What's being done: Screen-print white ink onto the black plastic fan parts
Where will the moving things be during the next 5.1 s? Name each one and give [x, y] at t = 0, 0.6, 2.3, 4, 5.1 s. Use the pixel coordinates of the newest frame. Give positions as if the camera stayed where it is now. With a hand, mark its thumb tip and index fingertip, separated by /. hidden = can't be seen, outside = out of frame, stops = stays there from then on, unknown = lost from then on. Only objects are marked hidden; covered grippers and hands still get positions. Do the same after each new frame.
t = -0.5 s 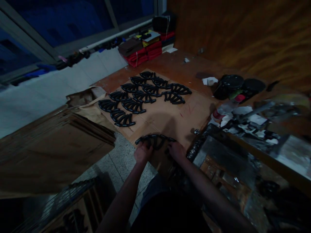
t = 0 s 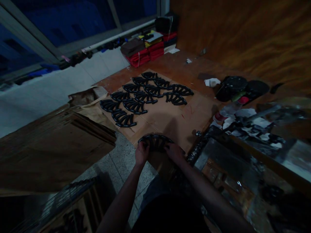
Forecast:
aluminium screen-printing frame: [287, 170] [287, 170] [287, 170] [287, 170] [225, 194]
bunch of black plastic parts: [155, 141] [155, 139] [172, 109] [172, 112] [172, 112]
left hand: [147, 146]/[145, 144] [161, 152]/[161, 141] [170, 122]/[172, 116] [198, 155]/[191, 150] [215, 176]/[210, 167]
right hand: [166, 148]/[165, 147] [168, 151]/[163, 146] [175, 150]/[170, 146] outside/[278, 221] [310, 217]/[305, 204]

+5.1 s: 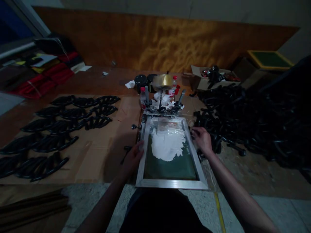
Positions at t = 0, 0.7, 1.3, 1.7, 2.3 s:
aluminium screen-printing frame: [169, 152] [166, 149] [166, 150] [169, 150] [174, 124]
small ink squeegee: [163, 127] [165, 140] [161, 156] [163, 127] [163, 127]
left hand: [141, 146]/[143, 142] [146, 152]/[145, 146] [146, 153]/[146, 147] [141, 145]/[143, 141] [159, 156]/[159, 156]
right hand: [190, 130]/[188, 126] [168, 141]/[167, 140] [166, 160]/[161, 158] [172, 122]/[172, 112] [159, 154]/[158, 154]

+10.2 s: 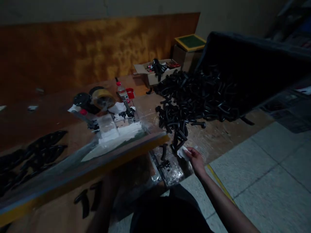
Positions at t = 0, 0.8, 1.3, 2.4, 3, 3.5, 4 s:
white wiping cloth: [183, 153] [197, 153] [186, 161] [194, 156] [150, 119] hidden hidden
right hand: [184, 150]/[184, 151] [200, 155]/[195, 151] [193, 168]/[183, 164] [196, 154]/[190, 154] [150, 117]/[148, 117] [160, 114]/[159, 113] [165, 121]/[161, 118]

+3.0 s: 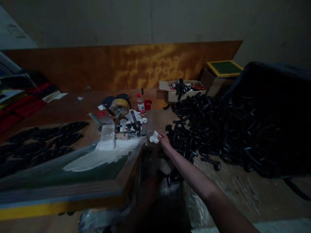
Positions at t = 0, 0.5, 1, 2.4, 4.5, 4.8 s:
aluminium screen-printing frame: [78, 172] [78, 172] [78, 172] [110, 188] [52, 180] [52, 180]
small ink squeegee: [107, 136] [107, 136] [107, 136] [107, 160] [111, 131] [111, 131]
left hand: [157, 184]/[159, 176] [159, 177]/[160, 171] [156, 185]/[158, 177] [95, 189]/[100, 175] unknown
right hand: [155, 135]/[154, 134] [169, 134]/[168, 133] [169, 144]/[166, 140] [119, 162]/[118, 155] [125, 183]/[128, 184] [159, 173]/[164, 167]

